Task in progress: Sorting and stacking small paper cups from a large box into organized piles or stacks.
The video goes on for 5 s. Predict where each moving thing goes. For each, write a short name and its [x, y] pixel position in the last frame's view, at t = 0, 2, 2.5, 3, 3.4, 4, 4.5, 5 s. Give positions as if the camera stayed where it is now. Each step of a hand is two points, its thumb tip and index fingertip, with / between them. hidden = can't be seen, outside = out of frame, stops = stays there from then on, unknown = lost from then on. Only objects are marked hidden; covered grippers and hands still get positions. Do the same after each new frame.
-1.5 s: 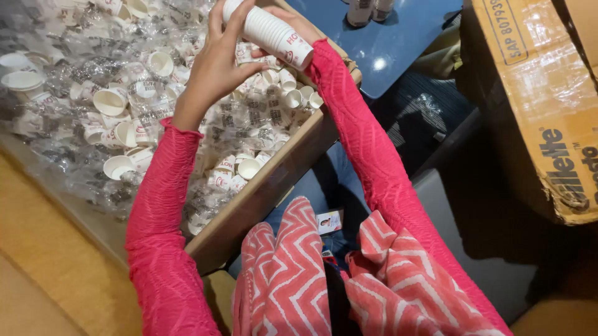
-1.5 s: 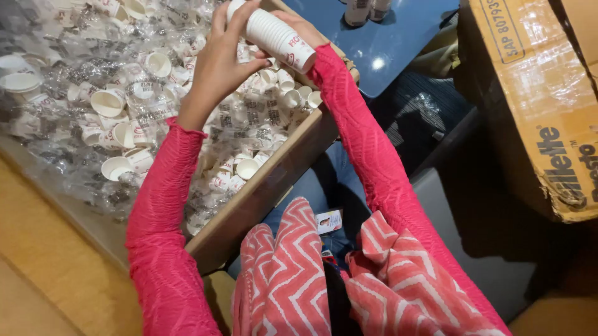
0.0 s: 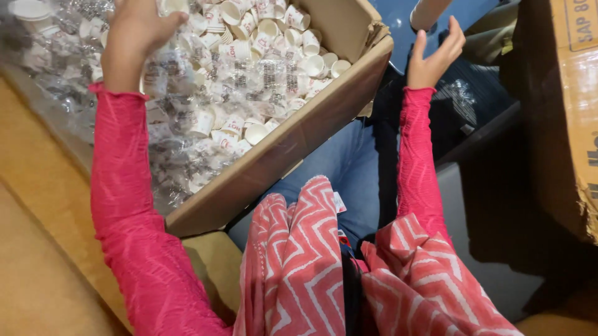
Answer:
tall stack of paper cups: [428, 12] hidden [471, 21] [459, 80] [519, 25] [478, 38] [501, 24] [501, 11]
clear plastic sleeve: hidden hidden [472, 22] [483, 59] [504, 30] [480, 40] [506, 23] [503, 14]

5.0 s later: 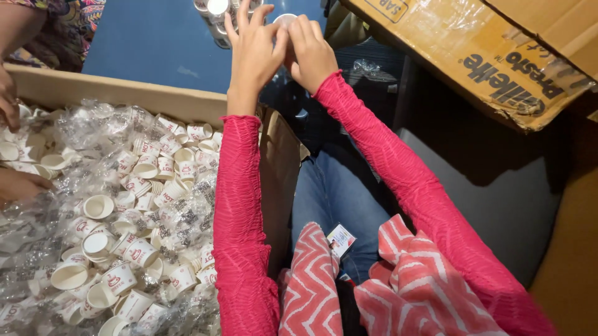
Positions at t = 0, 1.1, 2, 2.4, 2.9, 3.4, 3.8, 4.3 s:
tall stack of paper cups: [287, 35] [291, 45] [292, 32] [268, 26] [247, 17] [246, 19] [208, 44] [208, 44]
plastic-wrapped cup stack: [222, 26] [222, 26] [222, 26] [230, 32] [223, 26] [226, 30] [187, 56] [187, 56]
clear plastic sleeve: [287, 39] [299, 44] [300, 33] [276, 28] [258, 19] [255, 20] hidden hidden
left hand: [282, 26]/[281, 28] [304, 28]/[287, 30] [272, 56]/[253, 50] [249, 47]/[209, 33] [243, 41]/[214, 32] [234, 57]/[206, 41] [239, 55]/[223, 47] [109, 211]/[103, 203]
right hand: [291, 52]/[290, 25] [313, 71]/[315, 49] [285, 48]/[317, 15] [263, 34]/outside [247, 22]/outside [250, 22]/[264, 4] [251, 39]/[264, 17] [141, 99]/[156, 103]

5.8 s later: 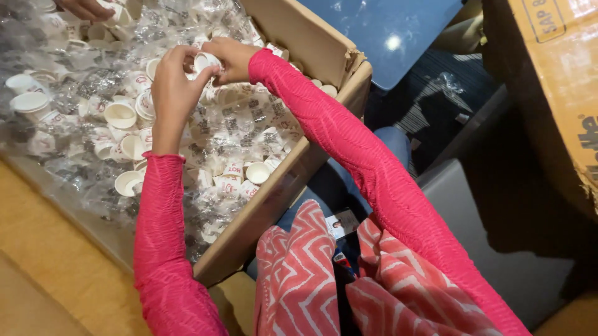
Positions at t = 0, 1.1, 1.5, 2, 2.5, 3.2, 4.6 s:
short stack of paper cups: [206, 64] [250, 67] [242, 70] [220, 65] [239, 56] [228, 65] [219, 47]
white paper cup: hidden [223, 85] [213, 79] [214, 63] hidden hidden hidden
left hand: [216, 65]/[199, 50] [230, 99]/[208, 83] [216, 85]/[199, 67] [227, 78]/[210, 49] [243, 104]/[228, 87] [233, 72]/[216, 57] [222, 56]/[214, 47]
right hand: [218, 80]/[207, 53] [261, 90]/[253, 72] [256, 91]/[243, 69] [228, 86]/[202, 46] [252, 67]/[240, 48] [243, 77]/[222, 53] [227, 69]/[200, 19]

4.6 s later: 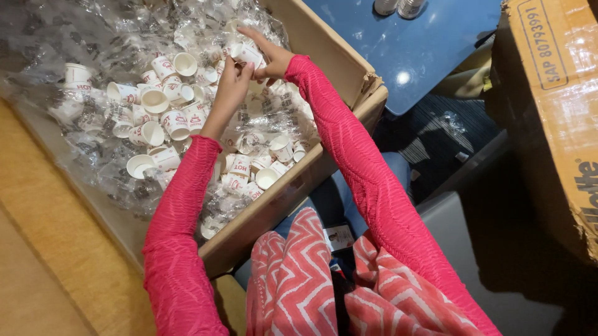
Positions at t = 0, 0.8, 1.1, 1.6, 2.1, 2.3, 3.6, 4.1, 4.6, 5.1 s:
short stack of paper cups: [249, 56] [261, 62] [260, 66] [260, 56] [269, 47] [273, 47] [257, 43] [260, 35] [257, 31] [275, 61]
few nested paper cups: hidden hidden hidden hidden hidden hidden [242, 30] [239, 11] [253, 26] hidden
left hand: [251, 64]/[243, 55] [264, 88]/[257, 74] [261, 78]/[251, 80] [257, 45]/[259, 52] [261, 55]/[272, 68] [287, 89]/[284, 84] [226, 25]/[230, 9] [241, 34]/[232, 10] [262, 45]/[261, 46] [254, 80]/[238, 67]
right hand: [253, 76]/[236, 28] [264, 86]/[273, 60] [259, 81]/[270, 62] [257, 81]/[258, 25] [266, 67]/[275, 35] [272, 63]/[279, 36] [261, 57]/[257, 25] [259, 53]/[260, 20] [258, 53]/[254, 9] [275, 82]/[280, 50]

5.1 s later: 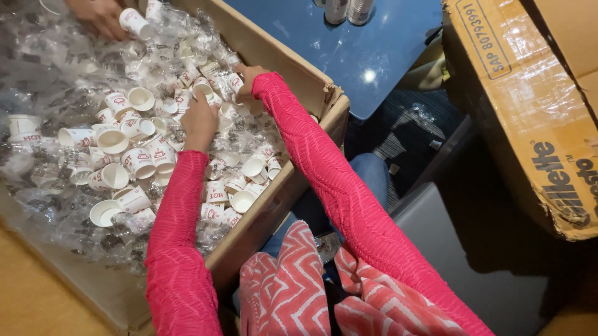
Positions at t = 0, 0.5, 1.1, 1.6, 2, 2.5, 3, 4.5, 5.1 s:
short stack of paper cups: [235, 82] [230, 82] [225, 77] [217, 75] [214, 72] [236, 24] [243, 23] [223, 31] [235, 49]
white paper cup: [203, 91] [206, 89] [206, 56] [192, 65] [209, 67] hidden hidden hidden hidden
left hand: [217, 103]/[199, 92] [224, 106]/[215, 91] [198, 58]/[196, 47] [183, 56]/[200, 61] [216, 66]/[223, 75] [243, 104]/[238, 95] [235, 84]/[241, 71] [232, 40]/[222, 26] [230, 96]/[220, 83]
right hand: [238, 102]/[238, 70] [235, 99]/[231, 69] [229, 98]/[223, 51] [217, 92]/[212, 52] [220, 94]/[203, 43] [223, 39]/outside [230, 32]/outside [234, 50]/[230, 8] [239, 73]/[233, 27]

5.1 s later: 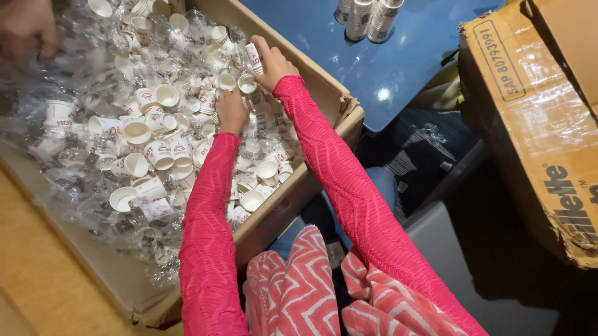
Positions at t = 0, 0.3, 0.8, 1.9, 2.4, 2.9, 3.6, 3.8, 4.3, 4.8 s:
short stack of paper cups: [254, 59] [253, 63] [247, 57] [251, 55] [248, 57] [240, 74] [241, 62] [245, 54] stops
white paper cup: [226, 83] [213, 43] [244, 48] hidden hidden hidden hidden hidden hidden hidden
white paper cup: hidden hidden hidden hidden [218, 83] [228, 59] [238, 55] hidden hidden hidden
left hand: [245, 102]/[236, 89] [225, 51]/[212, 39] [246, 61]/[240, 40] [282, 138]/[276, 132] [228, 80]/[219, 87] [215, 45]/[226, 58] [213, 47]/[222, 53] [239, 74]/[243, 76] [259, 107]/[255, 97] [252, 104]/[246, 97]
right hand: [255, 80]/[254, 38] [255, 83]/[252, 37] [247, 81]/[245, 31] [248, 76]/[253, 29] [246, 79]/[250, 32] [242, 95]/[233, 48] [242, 86]/[237, 37] [245, 77]/[246, 28] stops

